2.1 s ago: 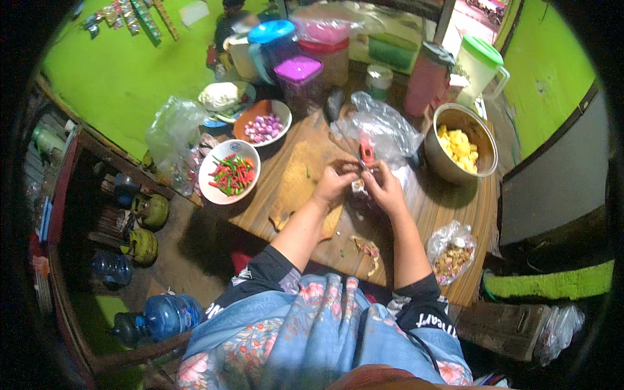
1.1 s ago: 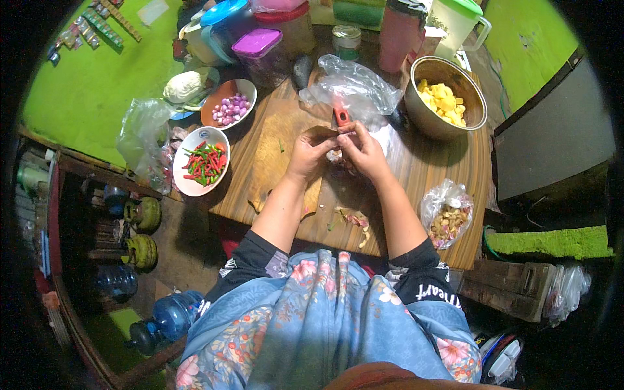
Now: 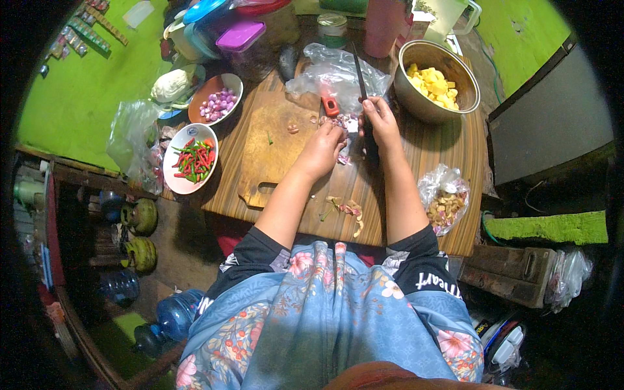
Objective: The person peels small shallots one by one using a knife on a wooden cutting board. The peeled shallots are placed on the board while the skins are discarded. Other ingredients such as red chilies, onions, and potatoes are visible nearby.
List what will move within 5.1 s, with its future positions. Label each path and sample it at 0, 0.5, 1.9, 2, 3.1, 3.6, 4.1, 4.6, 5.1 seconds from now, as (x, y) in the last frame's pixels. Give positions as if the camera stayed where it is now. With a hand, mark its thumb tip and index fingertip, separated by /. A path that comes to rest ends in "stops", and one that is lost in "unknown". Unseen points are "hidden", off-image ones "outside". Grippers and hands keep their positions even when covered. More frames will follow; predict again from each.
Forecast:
black-handled kitchen knife: (363, 90) (325, 116) (318, 116) (318, 116) (315, 117) (320, 118) (320, 118) (318, 107) (314, 107)
left hand: (344, 142)/(343, 134) (322, 123)/(321, 119) (319, 128)/(313, 117) (319, 127)/(313, 117) (313, 123)/(312, 117) (315, 126)/(315, 117) (318, 125)/(316, 116) (311, 121)/(312, 115) (315, 124)/(314, 120)
right hand: (365, 102)/(361, 103) (340, 123)/(335, 116) (333, 130)/(325, 121) (333, 130)/(325, 121) (327, 132)/(324, 113) (329, 129)/(327, 119) stops

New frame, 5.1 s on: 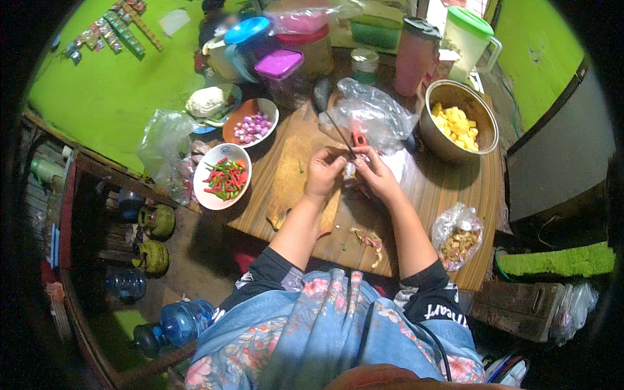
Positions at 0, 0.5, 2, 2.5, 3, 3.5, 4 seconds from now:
black-handled kitchen knife: (345, 141) (347, 151) (350, 150) (346, 144) (391, 129) stops
left hand: (345, 158)/(344, 154) (343, 155)/(345, 148) (339, 156)/(340, 148) (337, 154)/(339, 147) (255, 106)/(240, 99) (354, 194)/(354, 189) (318, 160)/(315, 151)
right hand: (356, 163)/(352, 152) (358, 165)/(354, 149) (359, 163)/(349, 154) (358, 161)/(352, 150) (389, 139)/(386, 129) (394, 138)/(389, 130) (396, 136)/(392, 128)

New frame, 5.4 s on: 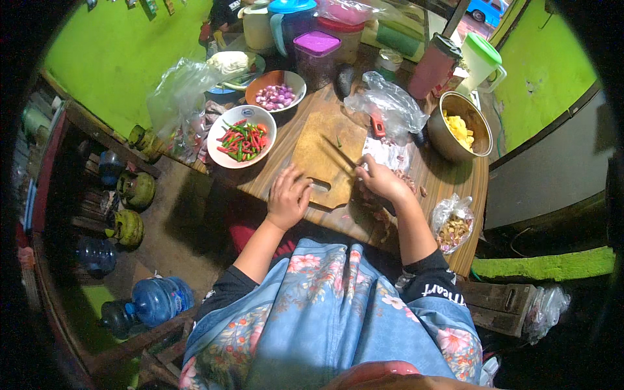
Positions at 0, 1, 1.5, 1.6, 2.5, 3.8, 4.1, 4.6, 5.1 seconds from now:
black-handled kitchen knife: (349, 161) (384, 168) (384, 167) (384, 165) (418, 204) (418, 204) (418, 204) hidden hidden
white bowl of red and green chilies: (242, 136) (242, 136) (242, 136) (242, 136) (248, 139) (295, 155) (316, 166) stops
brown and white bowl of peeled shallots: (276, 92) (276, 92) (276, 92) (276, 92) (316, 98) (386, 171) stops
left hand: (310, 191)/(310, 179) (318, 210)/(312, 192) (258, 180)/(251, 173) (218, 160)/(215, 158) (208, 147)/(213, 143) (271, 174)/(268, 158) (283, 175)/(287, 165) (256, 151)/(250, 152) (254, 152)/(250, 154)
right hand: (362, 166)/(366, 161) (391, 194)/(398, 177) (405, 173)/(401, 164) (406, 165)/(401, 154) (332, 114)/(333, 108) (360, 175)/(360, 165) (309, 183)/(307, 156) (393, 179)/(392, 161) (393, 177)/(393, 161)

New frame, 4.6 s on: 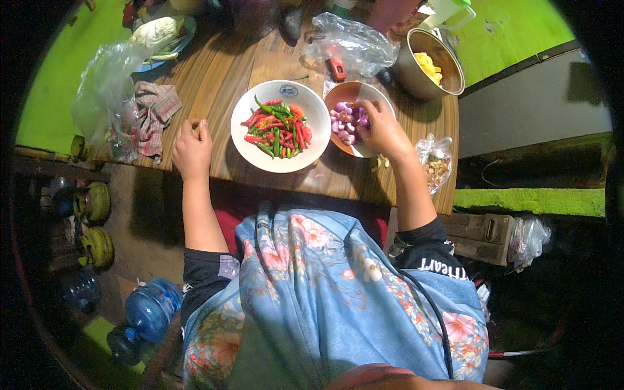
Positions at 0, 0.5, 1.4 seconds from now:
right hand: (364, 124)/(361, 104) (363, 121)/(360, 104) (371, 107)/(370, 105)

